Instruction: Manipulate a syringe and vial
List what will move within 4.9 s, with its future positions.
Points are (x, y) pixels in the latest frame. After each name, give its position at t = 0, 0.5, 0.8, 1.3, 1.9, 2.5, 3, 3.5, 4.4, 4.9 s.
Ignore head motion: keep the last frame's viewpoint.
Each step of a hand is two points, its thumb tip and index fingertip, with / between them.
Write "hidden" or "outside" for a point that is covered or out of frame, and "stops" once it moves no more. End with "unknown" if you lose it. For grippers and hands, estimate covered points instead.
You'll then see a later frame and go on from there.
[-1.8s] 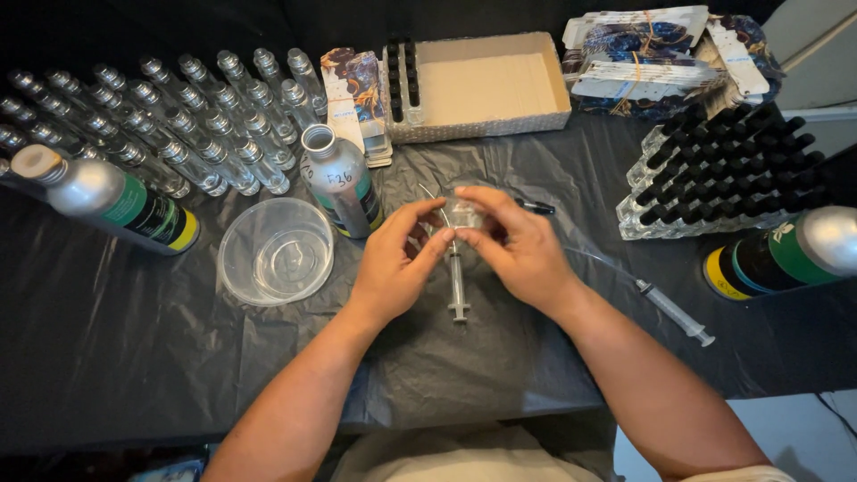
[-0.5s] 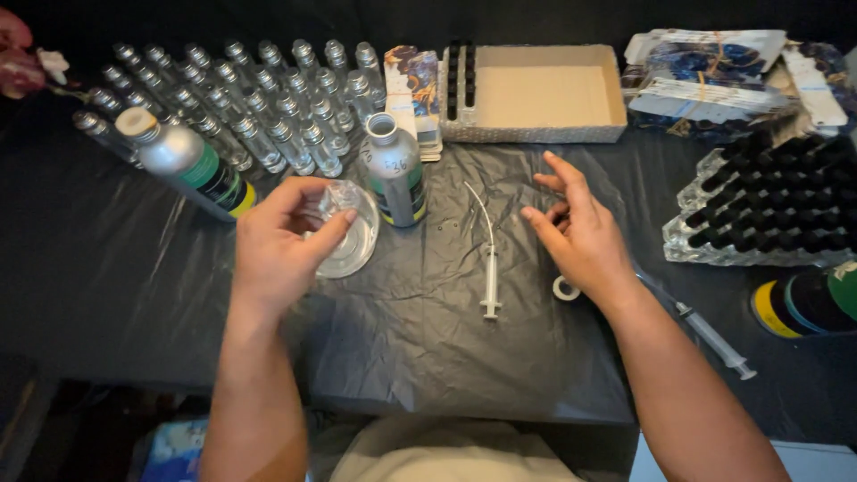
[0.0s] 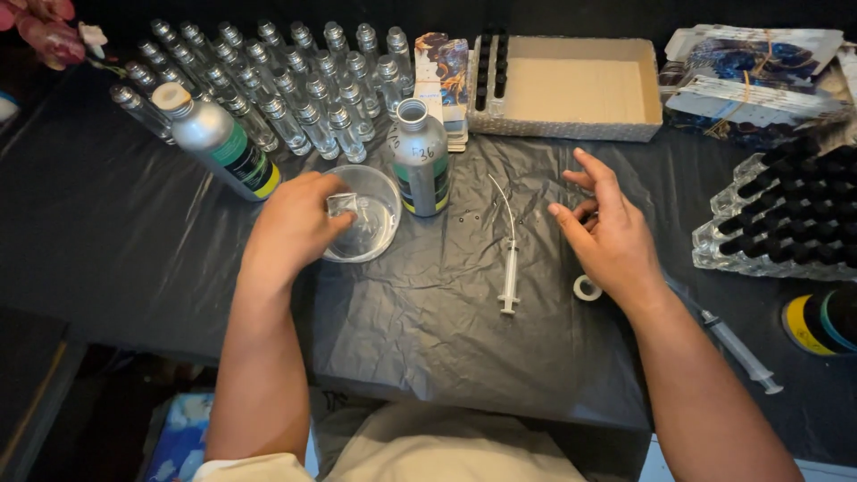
small square glass vial: (343, 206) (342, 199) (346, 201) (342, 199) (350, 201) (348, 194) (343, 192) (334, 189) (479, 193) (527, 208)
black spray pump with dip tube: (606, 217) (606, 217) (606, 217) (606, 217) (606, 217) (606, 217) (606, 217) (606, 217) (609, 214) (626, 194)
left hand: (353, 213)/(342, 193) (357, 212)/(345, 189) (363, 211)/(347, 193) (364, 208)/(336, 204) (362, 219)/(352, 196) (365, 213)/(351, 191) (362, 211)/(343, 201) (345, 206)/(337, 180) (485, 220)/(490, 173) (528, 222)/(532, 189)
right hand: (557, 209)/(580, 152) (557, 209)/(579, 155) (556, 210)/(576, 155) (556, 210)/(578, 156) (556, 212)/(578, 156) (557, 212)/(577, 156) (556, 214)/(577, 157) (612, 186)/(632, 140) (602, 223)/(601, 201) (617, 200)/(621, 182)

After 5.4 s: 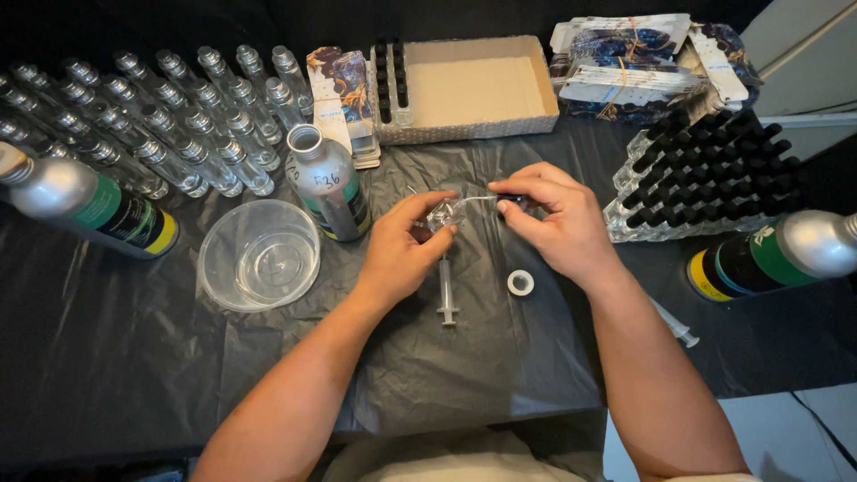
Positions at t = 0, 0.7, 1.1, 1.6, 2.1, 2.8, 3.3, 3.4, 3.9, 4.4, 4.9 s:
small square glass vial: (443, 214) (452, 218) (463, 229) (459, 229) (459, 227) (446, 212) (441, 211) (441, 210) (447, 215) (461, 215) (484, 186)
black spray pump with dip tube: (506, 198) (484, 210) hidden hidden hidden (474, 205) (469, 204) (468, 203) hidden hidden hidden
black vial cap: hidden hidden hidden hidden hidden (511, 208) (492, 191) (489, 193) (476, 203) (479, 189) (515, 163)
left hand: (453, 228)/(451, 193) (455, 232)/(452, 203) (469, 242)/(466, 210) (464, 237)/(465, 216) (467, 242)/(463, 212) (456, 226)/(445, 195) (454, 224)/(441, 193) (454, 224)/(441, 193) (459, 227)/(447, 195) (451, 209)/(447, 188) (444, 203)/(448, 198)
right hand: (501, 205)/(494, 186) (479, 216)/(474, 206) (482, 205)/(498, 236) (480, 215)/(489, 235) (476, 208)/(487, 237) (503, 218)/(500, 199) (495, 196)/(493, 175) (493, 200)/(491, 179) (477, 205)/(476, 186) (463, 231)/(477, 162) (488, 195)/(492, 156)

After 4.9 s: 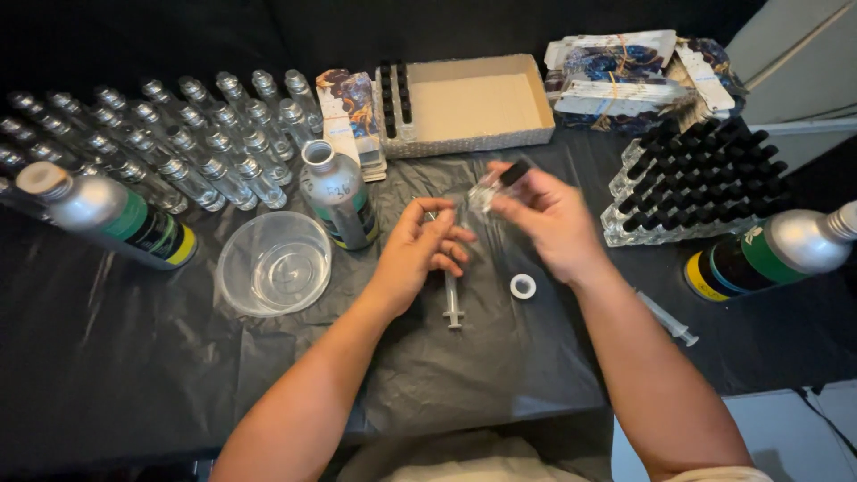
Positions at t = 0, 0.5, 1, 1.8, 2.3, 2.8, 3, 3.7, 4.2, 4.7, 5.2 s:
small square glass vial: (485, 195) (454, 125) (429, 126) (417, 134) stops
black vial cap: (514, 173) (460, 107) (428, 109) (415, 120) (413, 125) stops
small square glass vial: hidden hidden hidden hidden hidden hidden hidden hidden (625, 224) (533, 214) (455, 240)
black vial cap: hidden hidden hidden hidden hidden hidden hidden hidden (633, 199) (561, 197) (474, 223)
left hand: (448, 213)/(451, 208) (469, 226)/(471, 230) (469, 230)/(471, 235) (472, 230)/(474, 237) (472, 231)/(474, 237) (470, 231)/(470, 238) (470, 231)/(470, 238) (472, 243)/(474, 248) (475, 242)/(477, 249) (486, 252)/(480, 225) (469, 252)/(464, 211)
right hand: (489, 204)/(492, 167) (452, 133)/(457, 103) (430, 132)/(436, 115) (421, 135)/(427, 125) (418, 139)/(426, 130) (419, 139)/(424, 124) (429, 141)/(430, 127) (614, 142)/(611, 134) (626, 208)/(631, 197) (545, 205)/(543, 191) (466, 239)/(466, 213)

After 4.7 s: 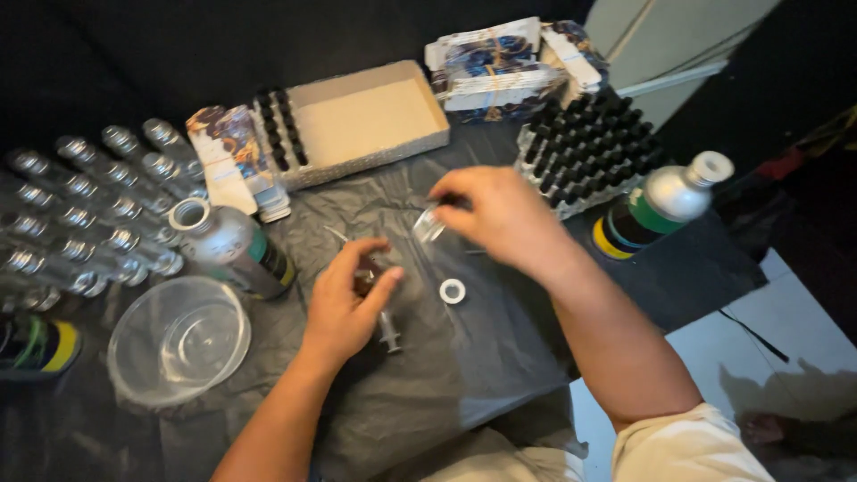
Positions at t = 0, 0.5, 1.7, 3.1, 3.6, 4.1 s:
small square glass vial: (430, 225) (362, 266) (360, 265) (381, 276) (389, 291) (366, 273)
black vial cap: (453, 202) (376, 245) (424, 218) (421, 225) (421, 225) hidden
black spray pump with dip tube: hidden hidden (374, 245) hidden (416, 258) hidden
left hand: (396, 271)/(385, 245) (380, 274)/(365, 235) (381, 269)/(367, 249) (408, 289)/(380, 271) (381, 260)/(393, 288) (364, 250)/(374, 269)
right hand: (439, 214)/(434, 200) (371, 264)/(365, 238) (412, 226)/(399, 209) (379, 248)/(401, 263) (387, 251)/(410, 276) (378, 252)/(374, 245)

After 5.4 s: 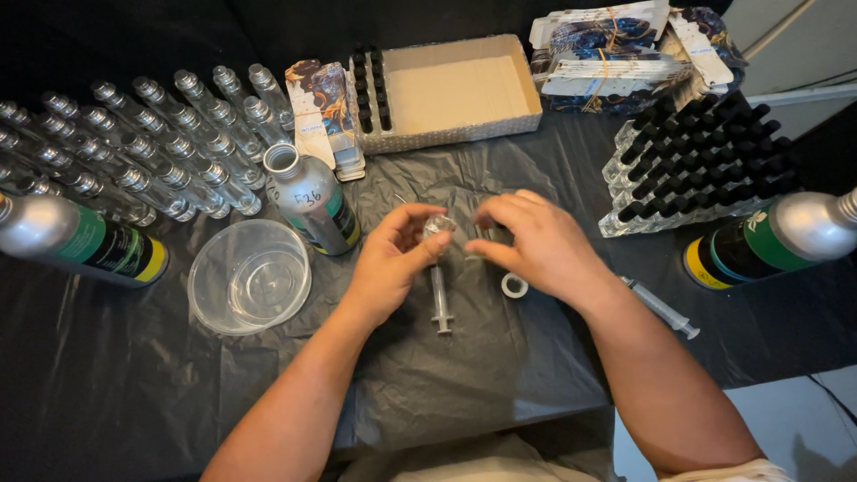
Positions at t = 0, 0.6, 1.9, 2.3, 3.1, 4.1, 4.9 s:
small square glass vial: (437, 229) (469, 204) (465, 193) (462, 194) (462, 199) stops
clear syringe with thin tube: (439, 295) (439, 295) (226, 210) (150, 203) (197, 164) (182, 98) (163, 99)
left hand: (449, 235)/(443, 209) (449, 245)/(435, 216) (272, 290)/(258, 238) (202, 256)/(181, 208) (250, 191)/(228, 150) (166, 79)/(191, 54) (128, 74)/(155, 39)
right hand: (473, 249)/(481, 228) (474, 224)/(480, 192) (465, 212)/(472, 186) (462, 214)/(467, 187) (461, 219)/(466, 191) stops

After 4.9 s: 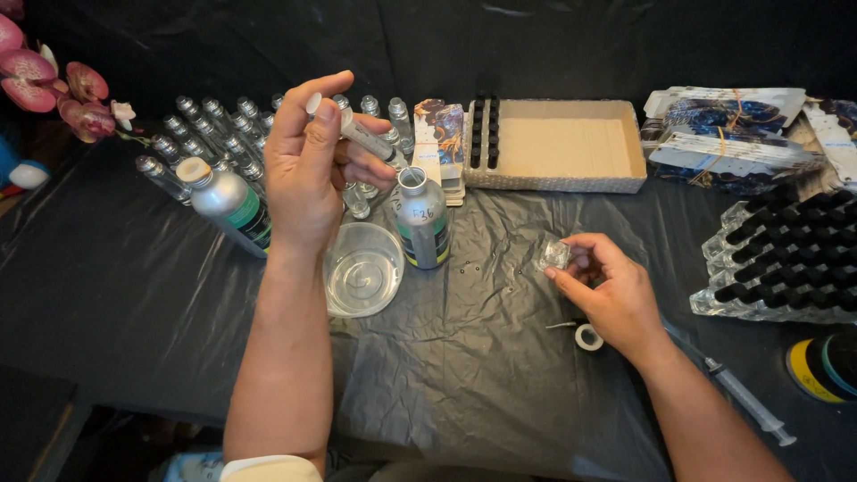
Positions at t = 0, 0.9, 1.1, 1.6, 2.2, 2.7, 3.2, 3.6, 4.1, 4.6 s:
small square glass vial: (556, 256) (555, 255) (556, 255) (554, 255) (554, 255) (556, 256) (553, 255) (547, 257) (539, 262) (538, 264)
clear syringe with thin tube: (362, 135) (356, 132) (355, 132) (319, 128) (318, 131) (320, 135) (290, 127) (240, 134) (422, 202) (448, 210)
left hand: (326, 107)/(348, 82) (319, 106)/(341, 78) (320, 110)/(339, 75) (231, 102)/(324, 105) (231, 104)/(319, 108) (236, 108)/(323, 114) (189, 108)/(286, 104) (149, 153)/(207, 109) (333, 192)/(415, 195) (374, 194)/(445, 199)
right hand: (552, 275)/(561, 248) (552, 275)/(561, 248) (553, 275)/(561, 249) (553, 273)/(561, 247) (552, 275)/(561, 247) (553, 275)/(561, 250) (552, 273)/(561, 250) (543, 274)/(554, 250) (537, 279)/(545, 255) (535, 280)/(543, 255)

